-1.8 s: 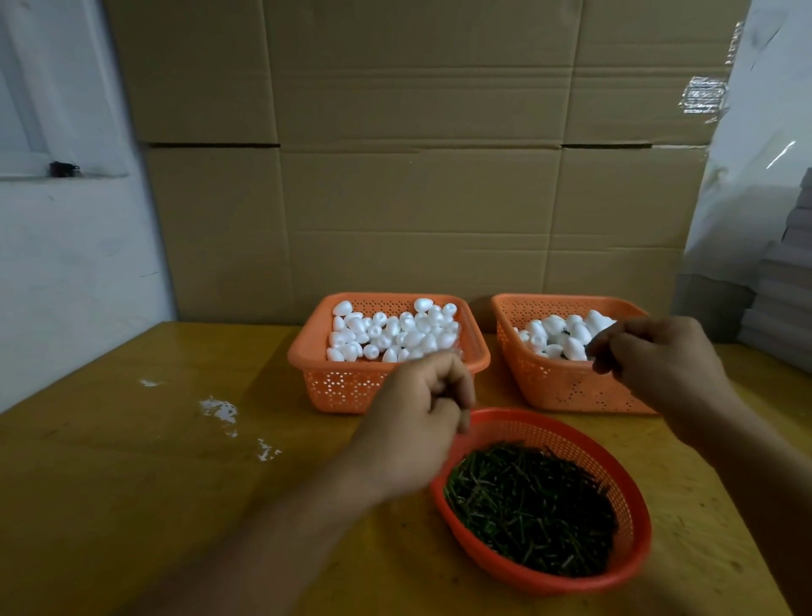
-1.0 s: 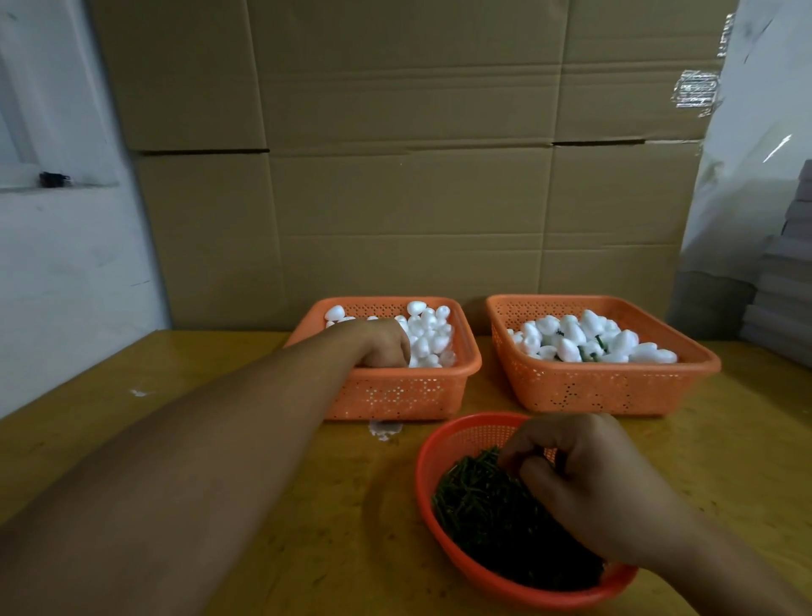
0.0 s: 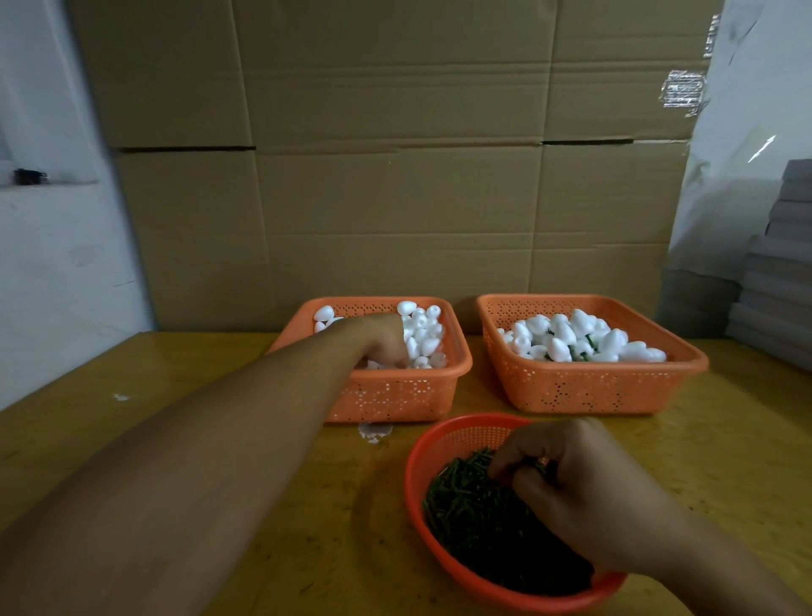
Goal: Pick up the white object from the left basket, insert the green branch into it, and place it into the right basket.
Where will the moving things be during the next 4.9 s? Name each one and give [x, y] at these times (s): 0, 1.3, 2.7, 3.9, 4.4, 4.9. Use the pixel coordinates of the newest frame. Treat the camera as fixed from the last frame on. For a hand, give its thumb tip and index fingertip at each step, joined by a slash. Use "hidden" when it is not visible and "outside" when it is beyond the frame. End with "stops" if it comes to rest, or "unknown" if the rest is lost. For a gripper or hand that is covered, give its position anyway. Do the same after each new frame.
white egg-shaped foam bud: hidden [469, 416] [438, 397] [445, 396] stops
left hand: [405, 365]/[393, 356] [480, 434]/[489, 407] [443, 369]/[455, 416] [474, 386]/[464, 439] [478, 394]/[468, 440] [478, 398]/[465, 444]
right hand: [520, 476]/[486, 479] [465, 522]/[488, 496] [493, 420]/[495, 420] [467, 440]/[466, 452] stops

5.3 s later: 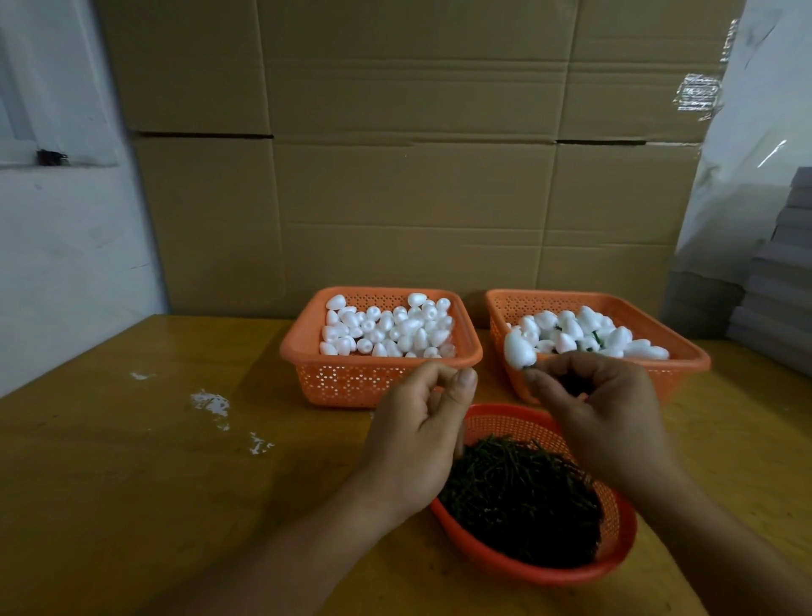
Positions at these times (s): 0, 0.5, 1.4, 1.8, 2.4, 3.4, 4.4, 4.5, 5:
white egg-shaped foam bud: [519, 349] [546, 337] [595, 316] stops
white egg-shaped foam bud: hidden hidden hidden hidden hidden [447, 318] [473, 391] [474, 394] [462, 397]
left hand: [473, 371]/[476, 399] [498, 402]/[491, 436] [484, 408]/[465, 436] [412, 343]/[424, 336] [445, 355]/[438, 353] [442, 325]/[453, 316] [482, 393]/[490, 405] [477, 395]/[493, 404] [459, 377]/[471, 400]
right hand: [525, 373]/[525, 383] [585, 335]/[585, 352] [533, 341]/[550, 371] [482, 434]/[484, 442] [480, 447]/[486, 446] [487, 503]/[514, 490] [477, 506]/[494, 489] [479, 506]/[493, 497] [469, 470]/[494, 467]

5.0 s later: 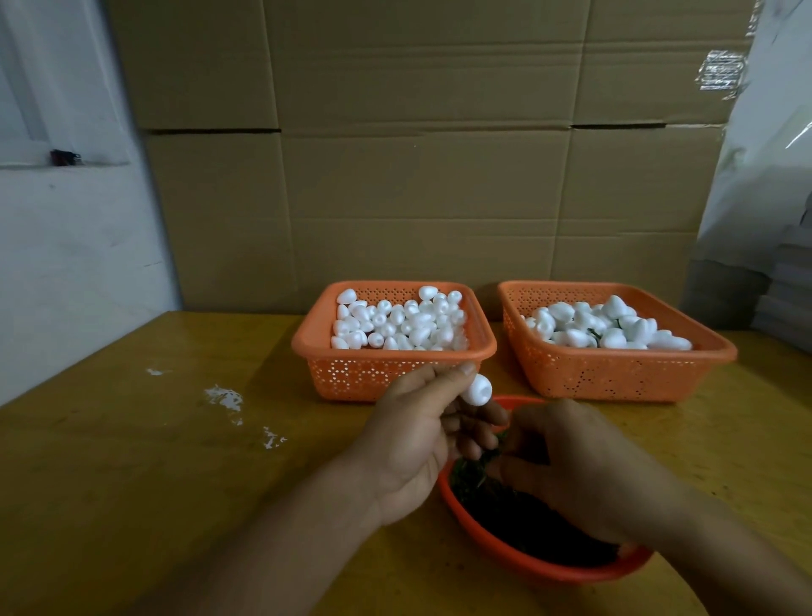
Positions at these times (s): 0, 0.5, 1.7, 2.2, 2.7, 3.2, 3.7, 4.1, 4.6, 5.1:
white egg-shaped foam bud: [477, 390] [468, 387] [472, 395] [478, 395] [477, 370] [478, 369] [479, 365] [585, 308] [602, 307] [605, 310]
left hand: [474, 370]/[486, 393] [475, 359]/[476, 394] [488, 360]/[480, 402] [492, 364]/[482, 393] [507, 384]/[505, 393] [510, 371]/[508, 407] [505, 376]/[512, 403] [500, 398]/[491, 426] [508, 396]/[476, 448] [481, 369]/[464, 428]
right hand: [485, 464]/[511, 461] [499, 425]/[521, 419] [492, 398]/[481, 375] [499, 409]/[500, 407] [490, 405]/[488, 413] [494, 401]/[486, 410] [499, 399]/[486, 414] [593, 333]/[586, 326] [620, 322]/[628, 336] [572, 332]/[555, 339]

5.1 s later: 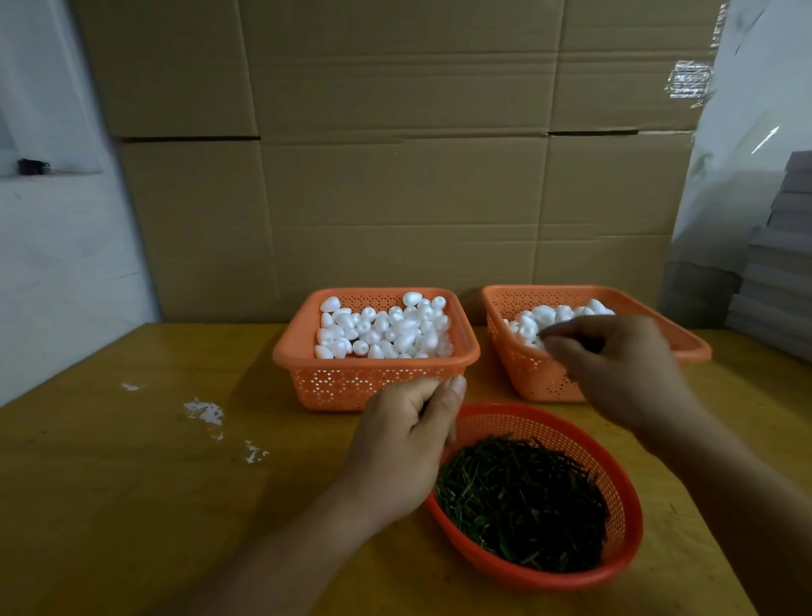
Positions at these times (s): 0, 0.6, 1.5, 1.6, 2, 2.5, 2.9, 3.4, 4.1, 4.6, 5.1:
white egg-shaped foam bud: hidden hidden hidden [440, 293] [459, 349] [470, 415] [477, 407] [468, 393] [453, 391] [462, 400] [468, 400]
left hand: [462, 377]/[447, 438] [412, 309]/[436, 300] [450, 297]/[435, 315] [448, 290]/[442, 307] [459, 334]/[472, 338] [472, 431]/[486, 407] [488, 428]/[490, 397] [468, 394]/[474, 380] [455, 369]/[469, 397] [467, 379]/[476, 403] [474, 383]/[476, 402]
right hand: [552, 337]/[537, 345] [485, 439]/[479, 447] [488, 444]/[487, 449] [488, 445]/[489, 451] [487, 448]/[493, 459] [467, 516]/[491, 481] [483, 508]/[489, 490] [492, 453]/[493, 461] [496, 423]/[486, 406] [488, 415]/[479, 413] [480, 416]/[483, 425]

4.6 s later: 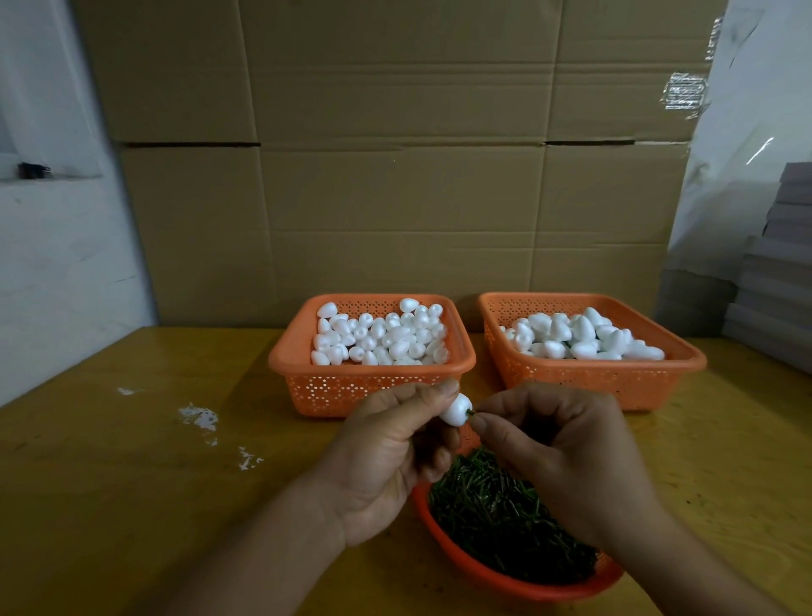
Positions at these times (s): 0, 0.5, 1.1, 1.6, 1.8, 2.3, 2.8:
white egg-shaped foam bud: [455, 409] [461, 409] [455, 392] [465, 390] [508, 349] [574, 303] [583, 300]
left hand: [460, 388]/[469, 412] [466, 392]/[469, 411] [471, 390]/[476, 422] [460, 370]/[479, 392] [442, 377]/[467, 391] [452, 385]/[473, 419] [455, 391]/[476, 425]
right hand: [480, 425]/[472, 422] [472, 425]/[476, 434] [475, 423]/[472, 430] [479, 410]/[475, 418] [526, 371]/[521, 381] [580, 312]/[582, 317] [588, 308]/[585, 314]

